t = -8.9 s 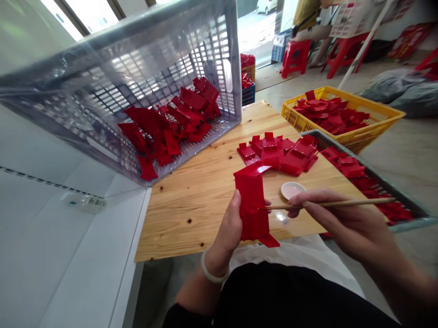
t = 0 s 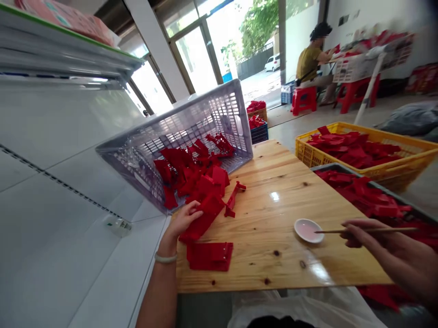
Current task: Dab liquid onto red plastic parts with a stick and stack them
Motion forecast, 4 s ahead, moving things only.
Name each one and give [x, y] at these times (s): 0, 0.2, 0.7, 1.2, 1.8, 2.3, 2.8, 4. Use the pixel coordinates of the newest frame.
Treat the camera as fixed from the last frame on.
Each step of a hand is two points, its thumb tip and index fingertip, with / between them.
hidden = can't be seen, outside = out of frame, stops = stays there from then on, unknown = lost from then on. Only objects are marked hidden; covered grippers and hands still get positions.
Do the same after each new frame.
thin wooden stick: hidden [361, 227] [353, 222] [349, 222] [347, 227] [324, 237] [320, 237] [316, 261]
red plastic part: [203, 217] [208, 212] [254, 238] [258, 243] [262, 247] [272, 254] stops
left hand: [207, 212]/[205, 211] [208, 211]/[216, 204] [242, 223]/[265, 228] [244, 225]/[266, 231] [246, 227]/[271, 235] [249, 229]/[283, 244] [251, 229]/[283, 243] [254, 228]/[256, 224]

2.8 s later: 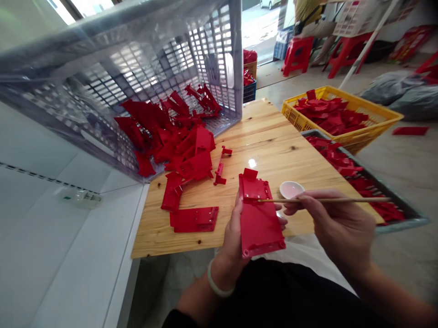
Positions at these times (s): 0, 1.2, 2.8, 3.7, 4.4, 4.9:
thin wooden stick: [322, 200] [316, 225] hidden [334, 185] [334, 187] [354, 185]
red plastic part: [260, 216] [259, 216] [269, 150] stops
red plastic part: [222, 166] [222, 166] [226, 163] [236, 184] [238, 197] [245, 200]
left hand: [241, 195]/[272, 206] [244, 194]/[242, 188] [229, 158]/[226, 155] [226, 184]/[228, 181] [222, 186]/[245, 187] [230, 189]/[254, 197]
right hand: [301, 197]/[302, 194] [289, 216]/[283, 213] unknown

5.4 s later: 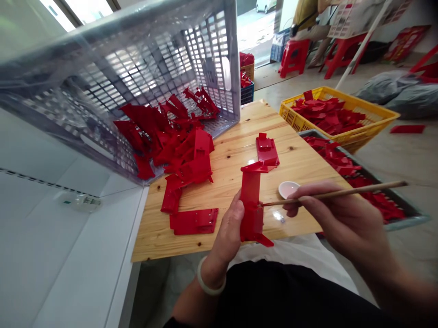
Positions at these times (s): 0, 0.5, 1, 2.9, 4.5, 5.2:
thin wooden stick: [332, 194] [328, 190] [322, 188] [335, 183] [347, 188] [317, 194]
red plastic part: [248, 203] [253, 205] [253, 204] [292, 147] stops
red plastic part: [194, 221] [194, 221] [194, 221] [200, 218] [253, 208] [259, 212]
right hand: [299, 198]/[292, 196] [297, 195]/[291, 193] [302, 191]/[295, 190] [323, 181]/[323, 180] [322, 187]/[315, 184] [295, 193]/[290, 190]

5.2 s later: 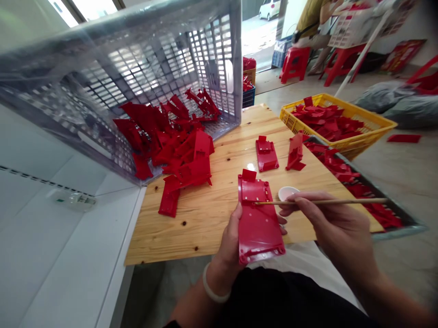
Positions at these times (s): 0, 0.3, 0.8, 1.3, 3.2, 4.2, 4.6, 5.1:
thin wooden stick: [320, 202] [319, 203] [318, 224] [325, 232] hidden [331, 190] [364, 194] [317, 204]
red plastic part: [194, 172] [194, 172] [194, 172] [194, 172] [195, 188] [240, 208] [247, 216] [255, 224]
left hand: [241, 200]/[274, 214] [241, 199]/[273, 211] [241, 198]/[273, 212] [241, 199]/[269, 212] [206, 196]/[202, 192] [224, 191]/[251, 198] [230, 193]/[261, 205] [234, 195]/[271, 214]
right hand: [297, 200]/[291, 197] [298, 201]/[291, 198] [286, 218]/[278, 210] [288, 220]/[277, 213] unknown

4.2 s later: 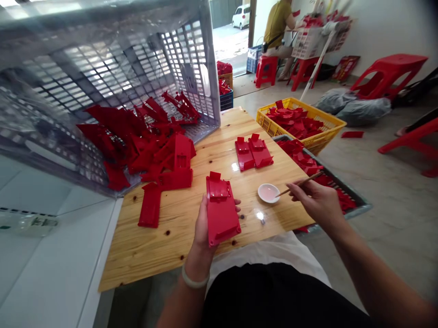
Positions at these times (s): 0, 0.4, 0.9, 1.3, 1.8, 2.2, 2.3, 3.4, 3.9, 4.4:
thin wooden stick: [300, 184] [322, 186] [287, 199] [283, 202] [288, 219] [284, 229] [289, 231] hidden hidden [312, 195]
red plastic part: [222, 210] [227, 219] [234, 226] [236, 224] [237, 225] [235, 224] [236, 224] [252, 151] stops
red plastic part: [174, 179] [174, 179] [174, 179] [174, 179] [174, 179] [174, 179] [174, 179] [174, 179] [173, 182] [204, 209]
left hand: [206, 195]/[233, 199] [211, 196]/[241, 205] [216, 198]/[251, 213] [218, 201]/[250, 208] [216, 200]/[245, 210] [217, 199]/[242, 207] [216, 199]/[243, 207] [237, 143]/[235, 141] [173, 185]/[173, 167] [205, 207]/[212, 193]
right hand: [285, 185]/[287, 188] [299, 185]/[294, 182] [270, 198]/[266, 196] [268, 201]/[264, 199] [263, 217]/[255, 210] [261, 220]/[250, 217] [262, 221]/[252, 217] unknown

